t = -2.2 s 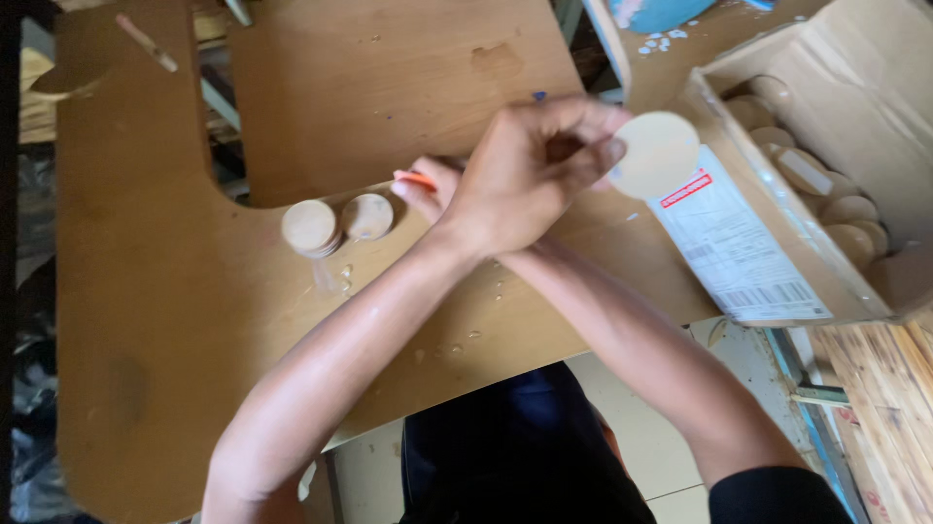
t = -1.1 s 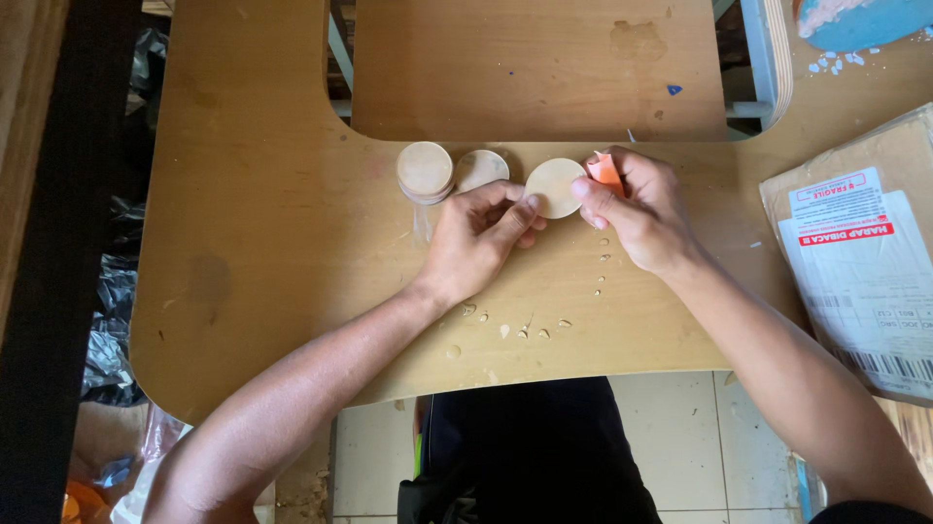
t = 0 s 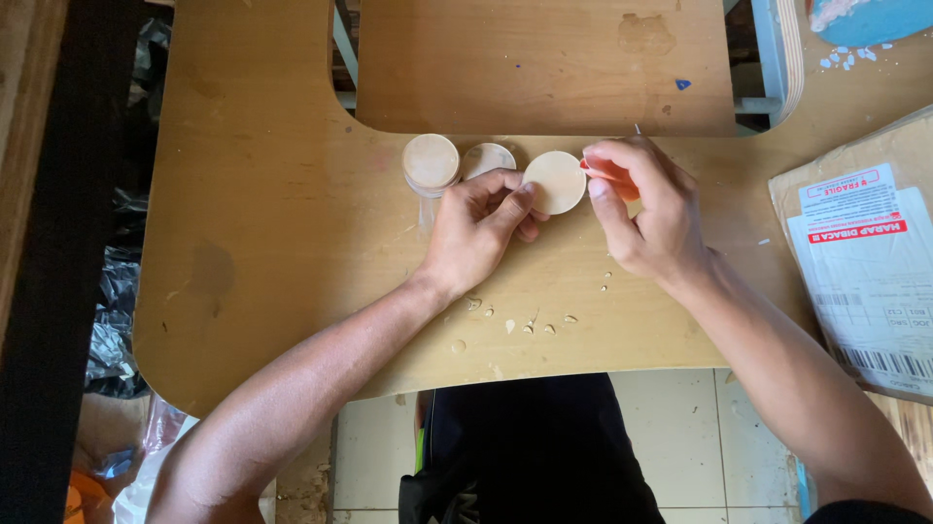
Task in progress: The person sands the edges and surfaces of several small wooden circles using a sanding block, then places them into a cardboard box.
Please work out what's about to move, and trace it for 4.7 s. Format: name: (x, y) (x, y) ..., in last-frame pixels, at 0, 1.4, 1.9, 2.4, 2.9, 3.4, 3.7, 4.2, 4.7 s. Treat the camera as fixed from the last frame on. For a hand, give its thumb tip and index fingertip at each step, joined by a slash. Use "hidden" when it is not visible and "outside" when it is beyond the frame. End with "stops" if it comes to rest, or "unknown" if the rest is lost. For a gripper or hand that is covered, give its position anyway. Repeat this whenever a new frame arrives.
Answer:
small round wooden disc: (554, 182) (535, 180) (538, 185) (544, 192) stops
orange sanding block: (609, 178) (574, 197) (575, 175) (566, 183) (557, 189) (573, 186) (577, 198) (575, 182) (563, 192)
left hand: (532, 188)/(546, 200) (510, 190)/(526, 213) (516, 192)/(530, 215) (521, 202)/(535, 214) stops
right hand: (592, 175)/(586, 154) (565, 208)/(545, 191) (578, 189)/(558, 167) (566, 207)/(547, 181) (556, 203)/(531, 177) (561, 191)/(539, 169) (572, 200)/(535, 181) (572, 188)/(538, 169) (578, 210)/(547, 190)

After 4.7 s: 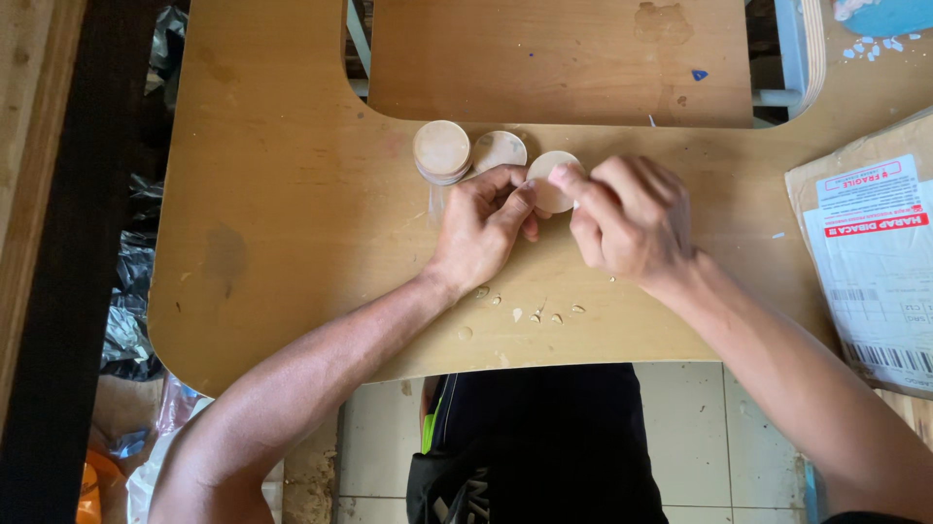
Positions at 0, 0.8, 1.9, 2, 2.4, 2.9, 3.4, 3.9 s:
orange sanding block: (574, 176) (573, 172) (560, 183) (564, 166) (561, 176) (561, 155) (562, 151) (565, 168)
right hand: (590, 195)/(559, 173) (576, 193)/(563, 168) (565, 209)/(565, 195) (568, 195)/(566, 178) (568, 201)/(564, 186) (567, 179)/(559, 164) (565, 177)/(562, 164) (568, 196)/(566, 181)

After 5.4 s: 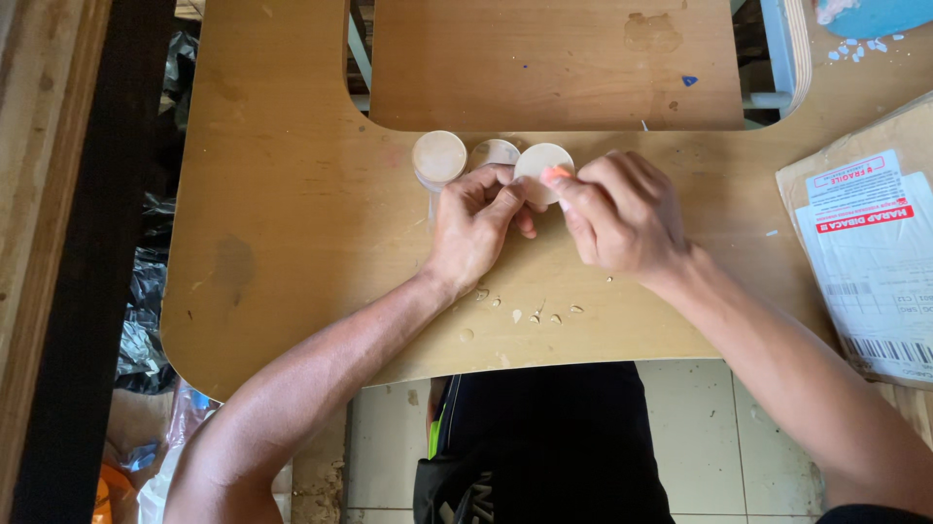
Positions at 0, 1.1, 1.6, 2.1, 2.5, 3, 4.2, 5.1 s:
orange sanding block: (561, 176) (571, 170) (563, 177) (565, 174) (575, 167) (561, 185) (562, 182) (600, 161)
right hand: (565, 198)/(561, 185) (575, 193)/(570, 179) (565, 200)/(564, 192) (572, 200)/(566, 185) (580, 189)/(574, 173) (564, 208)/(563, 199) (567, 201)/(561, 192) (590, 167)/(593, 139)

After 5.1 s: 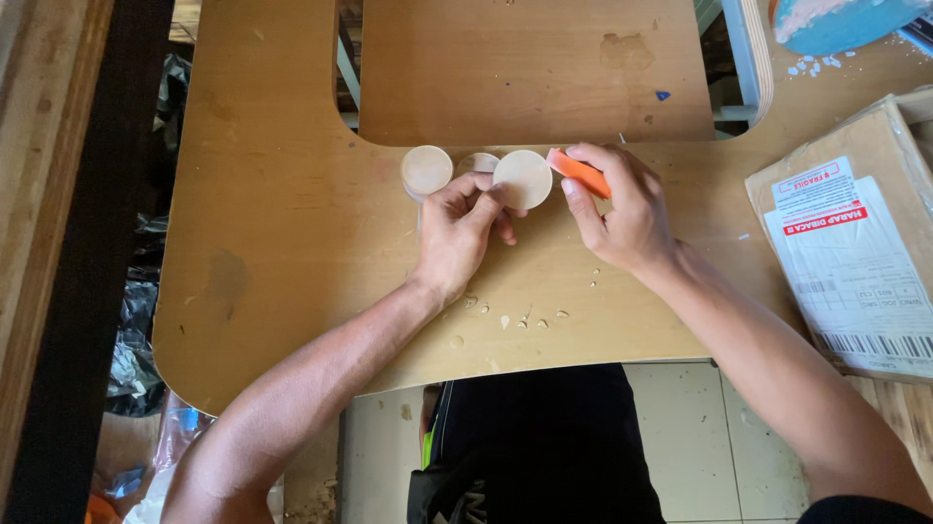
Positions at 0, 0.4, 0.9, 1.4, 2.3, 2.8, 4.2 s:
small round wooden disc: (522, 179) (522, 179) (523, 179) (524, 181) (534, 192) (564, 229) (566, 235)
orange sanding block: (579, 172) (580, 172) (580, 172) (581, 172) (583, 171) (604, 150) (582, 169)
left hand: (501, 187)/(512, 200) (502, 187)/(514, 199) (502, 187)/(513, 199) (500, 187)/(514, 199) (511, 197)/(522, 211) (541, 244)/(545, 247) (545, 246)/(546, 251)
right hand: (569, 177)/(571, 151) (569, 179)/(574, 158) (570, 179)/(575, 159) (570, 180)/(578, 159) (576, 177)/(583, 160) (595, 155)/(605, 139) (572, 177)/(578, 157)

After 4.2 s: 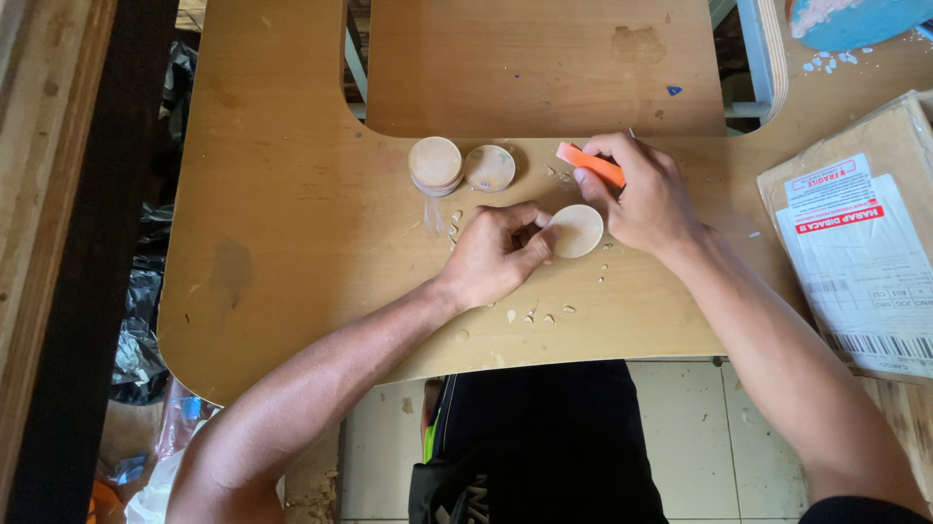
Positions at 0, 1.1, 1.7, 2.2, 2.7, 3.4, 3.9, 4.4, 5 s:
small round wooden disc: (574, 230) (589, 271) (598, 294) (597, 310) (595, 310) (594, 307) (595, 306) (594, 295) (592, 287)
orange sanding block: (592, 163) (592, 165) (587, 174) (551, 210) stops
left hand: (553, 241)/(553, 245) (571, 276)/(570, 275) (580, 294)/(574, 295) (579, 304)/(568, 309) (578, 303)/(568, 310) (578, 301)/(570, 306) (581, 302)/(572, 304) (576, 291)/(571, 294) (573, 284)/(567, 291)
right hand: (582, 171)/(588, 151) (581, 173)/(591, 157) (575, 183)/(583, 166) (502, 223)/(517, 157) (460, 223)/(442, 109) (432, 206)/(420, 142) (433, 206)/(420, 145) (435, 206)/(426, 128) (523, 206)/(521, 133)

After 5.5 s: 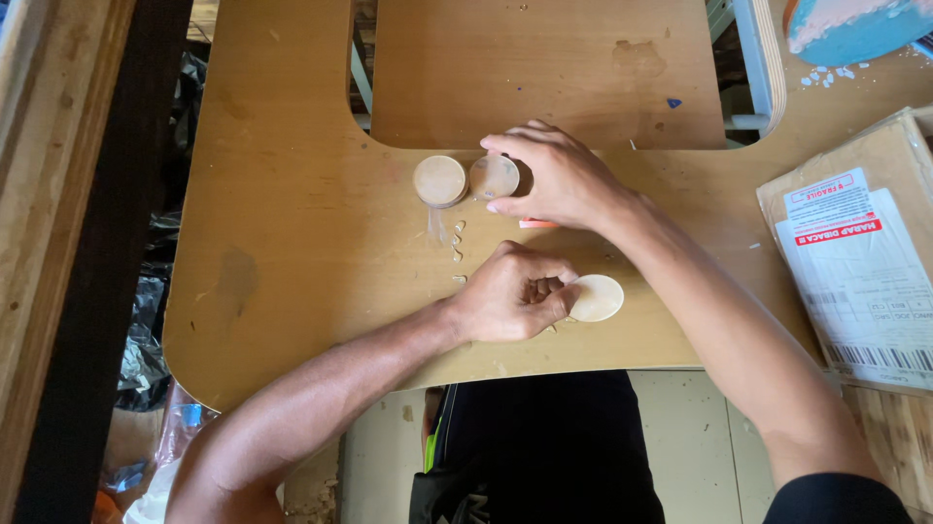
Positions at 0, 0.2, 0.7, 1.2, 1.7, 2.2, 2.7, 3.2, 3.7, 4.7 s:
right hand: (501, 211)/(485, 143) (501, 209)/(485, 147) (546, 193)/(538, 147) (561, 215)/(557, 182) (557, 229)/(554, 184) (552, 233)/(554, 188) (548, 233)/(551, 189) (550, 230)/(554, 188) (547, 236)/(547, 185) (543, 244)/(541, 191)

